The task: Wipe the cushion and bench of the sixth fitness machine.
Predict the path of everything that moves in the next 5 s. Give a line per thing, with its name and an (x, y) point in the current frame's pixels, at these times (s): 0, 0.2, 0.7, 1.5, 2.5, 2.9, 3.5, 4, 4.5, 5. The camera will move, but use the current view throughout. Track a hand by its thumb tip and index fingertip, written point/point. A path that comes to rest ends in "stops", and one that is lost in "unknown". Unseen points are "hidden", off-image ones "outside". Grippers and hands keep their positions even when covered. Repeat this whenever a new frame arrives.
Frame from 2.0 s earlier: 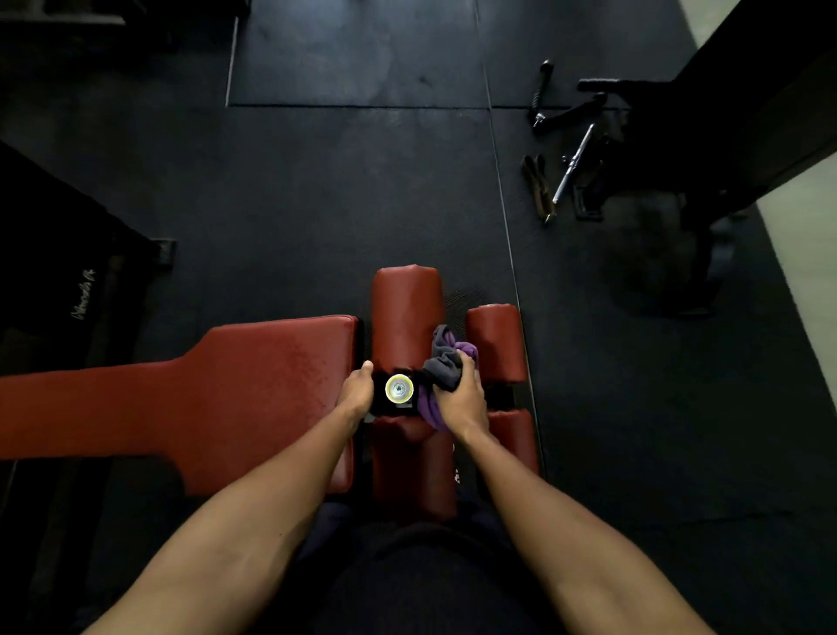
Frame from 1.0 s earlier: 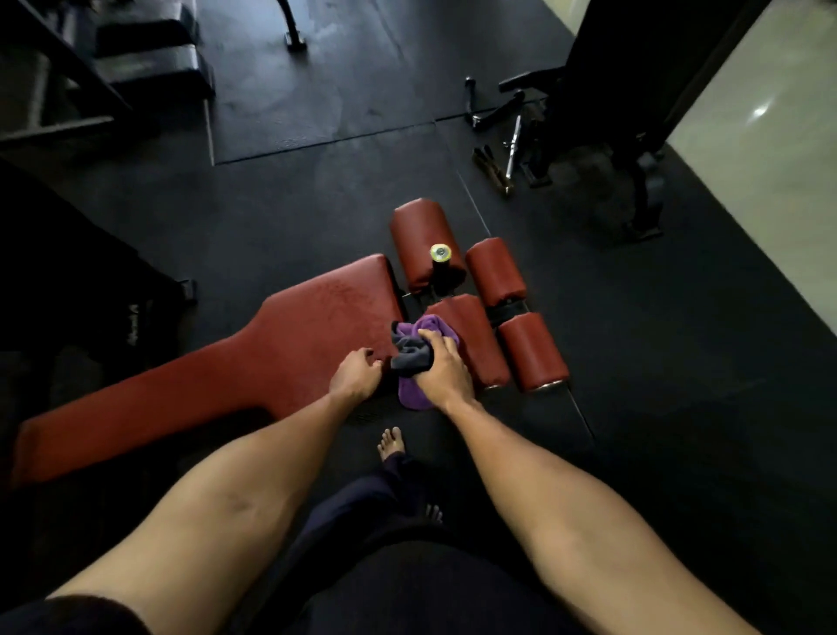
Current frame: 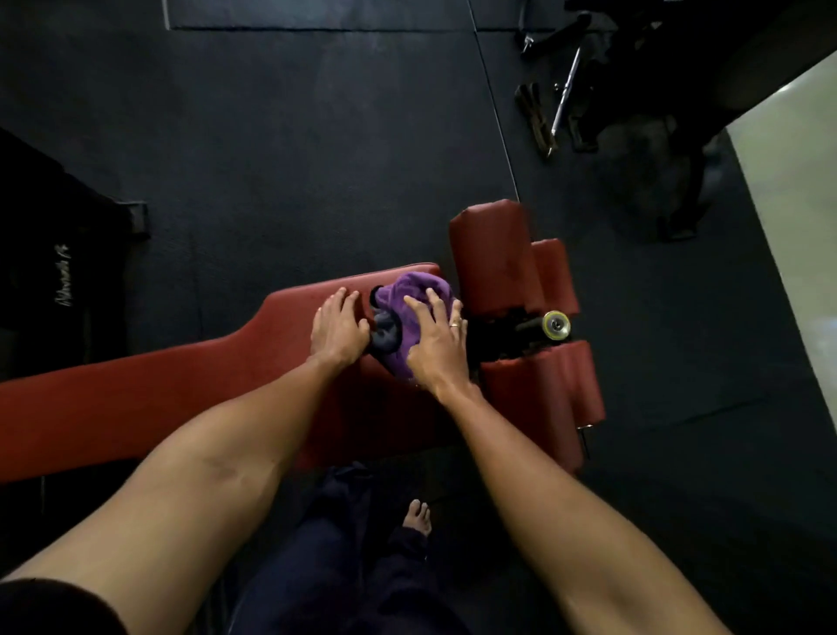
purple and gray cleaning cloth: (409, 318) (412, 305) (408, 273) (408, 286) (431, 395) (426, 380) (413, 406) (378, 408) (375, 383) (373, 387)
left hand: (363, 318)/(353, 290) (366, 306)/(360, 281) (363, 312)/(358, 281) (358, 312)/(357, 279) (365, 382)/(357, 353) (371, 395)/(362, 364) (357, 404)/(355, 375) (337, 418)/(335, 387) (338, 417)/(328, 387) (338, 415)/(327, 386)
right hand: (416, 343)/(411, 300) (388, 333)/(399, 299) (384, 274)/(403, 256) (378, 282)/(390, 257) (413, 433)/(412, 391) (413, 393)/(419, 356) (409, 446)/(406, 406) (392, 449)/(369, 415) (349, 389)/(347, 367) (348, 403)/(346, 377)

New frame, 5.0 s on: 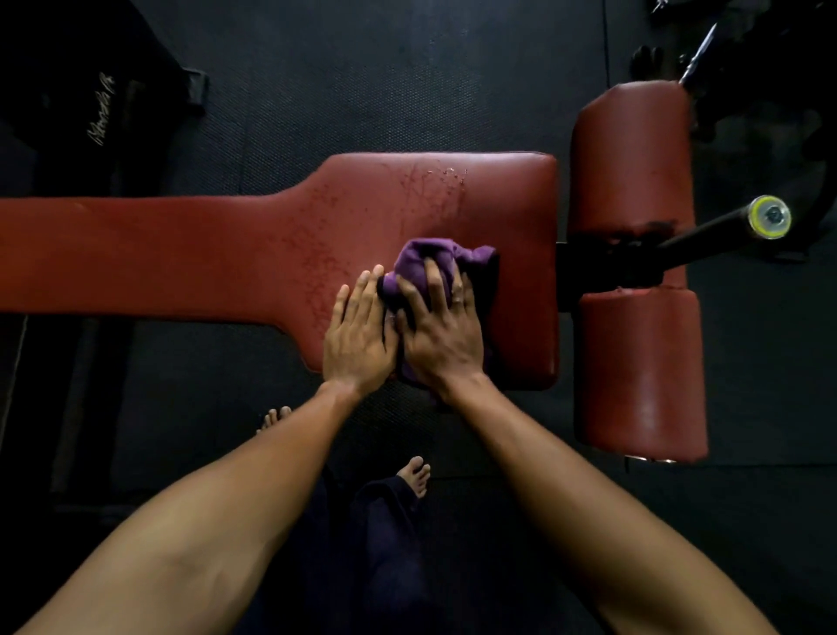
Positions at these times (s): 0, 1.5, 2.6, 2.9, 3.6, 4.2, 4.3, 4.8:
purple and gray cleaning cloth: (437, 291) (422, 203) (429, 177) (362, 174) (388, 208) (336, 246) (350, 228) (303, 242)
left hand: (385, 315)/(379, 276) (350, 200)/(342, 168) (347, 203)/(335, 167) (342, 207)/(329, 182) (329, 207)/(323, 177) (254, 231)/(249, 206) (247, 233)/(242, 209) (231, 237)/(221, 206)
right hand: (401, 304)/(405, 270) (386, 217)/(391, 181) (406, 158)/(415, 143) (330, 148)/(338, 142) (370, 234)/(368, 200) (327, 269)/(316, 238) (339, 248)/(329, 217) (293, 270)/(286, 229)

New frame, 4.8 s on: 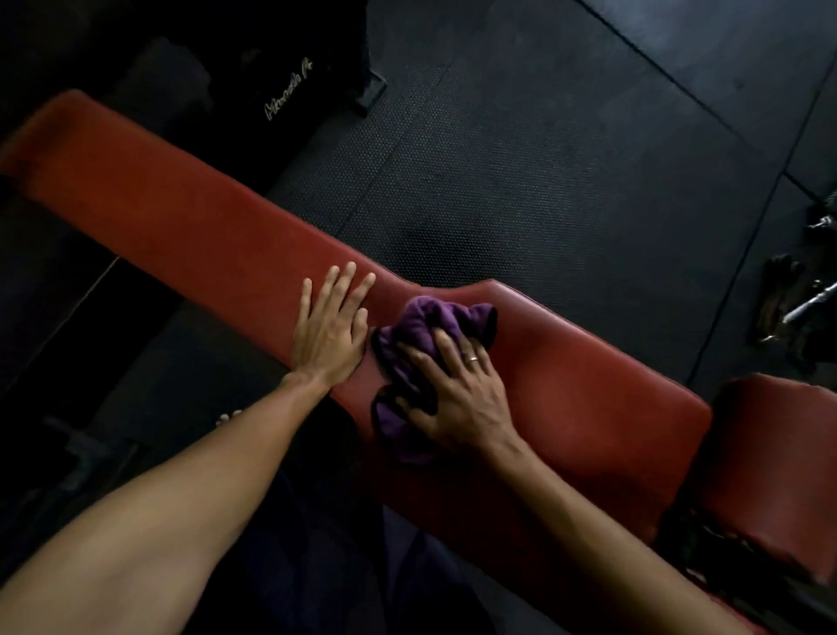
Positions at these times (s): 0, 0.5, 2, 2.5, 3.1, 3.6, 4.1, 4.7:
purple and gray cleaning cloth: (426, 360) (415, 312) (404, 402) (400, 422) (369, 346) (350, 321) (364, 289) (339, 272)
left hand: (358, 310)/(364, 274) (354, 312)/(356, 272) (341, 359)/(343, 319) (341, 362)/(342, 323) (310, 307)/(315, 270) (299, 302)/(312, 269) (299, 301)/(310, 268) (270, 244)/(278, 220)
right hand: (403, 385)/(415, 336) (396, 302)/(401, 262) (364, 454)/(395, 398) (346, 470)/(384, 410) (335, 379)/(346, 336) (313, 370)/(327, 321) (342, 289)/(362, 243) (314, 259)/(346, 222)

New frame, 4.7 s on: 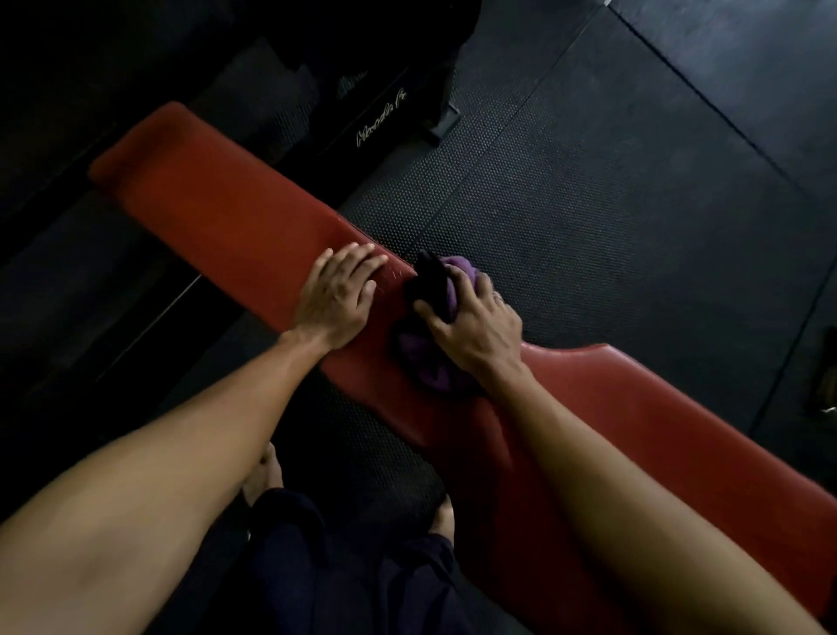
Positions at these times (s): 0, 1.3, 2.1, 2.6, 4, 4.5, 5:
purple and gray cleaning cloth: (442, 321) (402, 274) (424, 335) (405, 365) (317, 296) (311, 287) (319, 270)
left hand: (370, 284)/(378, 258) (358, 277)/(362, 241) (355, 280)/(366, 247) (328, 300)/(340, 264) (271, 258)/(278, 228) (257, 248)/(259, 216) (233, 218)/(224, 190)
right hand: (420, 306)/(452, 267) (370, 293)/(393, 251) (407, 335)/(424, 286) (383, 374)/(409, 331) (302, 299)/(308, 255) (298, 292)/(302, 243) (305, 264)/(317, 213)

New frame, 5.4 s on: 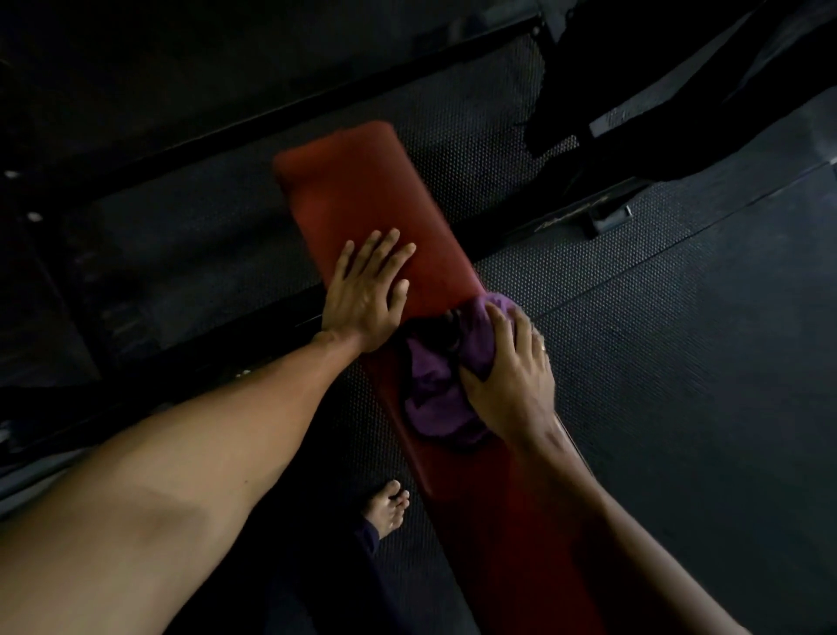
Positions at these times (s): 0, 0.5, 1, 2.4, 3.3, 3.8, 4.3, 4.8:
purple and gray cleaning cloth: (460, 367) (437, 300) (439, 317) (422, 368) (405, 274) (406, 250) (403, 215) (403, 200)
left hand: (400, 279)/(404, 243) (401, 294)/(402, 245) (398, 281)/(403, 243) (356, 314)/(363, 281) (341, 267)/(339, 238) (340, 244)/(335, 216) (338, 217)/(318, 188) (338, 202)/(318, 177)
right hand: (457, 361)/(495, 309) (431, 289)/(455, 244) (432, 295)/(461, 255) (377, 413)/(398, 346) (392, 272)/(391, 226) (381, 272)/(382, 214) (386, 222)/(390, 173) (384, 213)/(392, 163)

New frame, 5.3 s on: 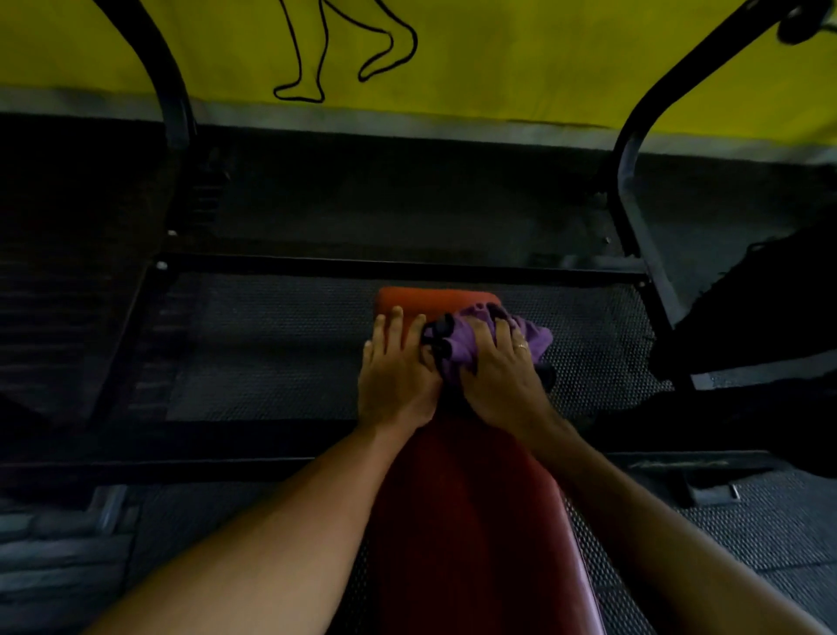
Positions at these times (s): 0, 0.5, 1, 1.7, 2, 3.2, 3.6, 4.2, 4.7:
purple and gray cleaning cloth: (481, 346) (433, 295) (463, 297) (484, 381) (473, 346) (437, 339) (457, 378) (437, 377) (383, 373)
left hand: (428, 345)/(414, 311) (420, 341)/(395, 303) (424, 340)/(400, 305) (419, 346)/(399, 313) (411, 362)/(386, 333) (404, 382)/(362, 356) (403, 409)/(370, 389) (397, 470)/(359, 452) (396, 491)/(365, 482)
right hand: (453, 353)/(473, 306) (394, 300)/(411, 279) (428, 302)/(453, 270) (472, 405)/(485, 350) (446, 345)/(467, 307) (407, 343)/(426, 312) (447, 395)/(446, 354) (406, 405)/(405, 354) (394, 403)/(369, 339)

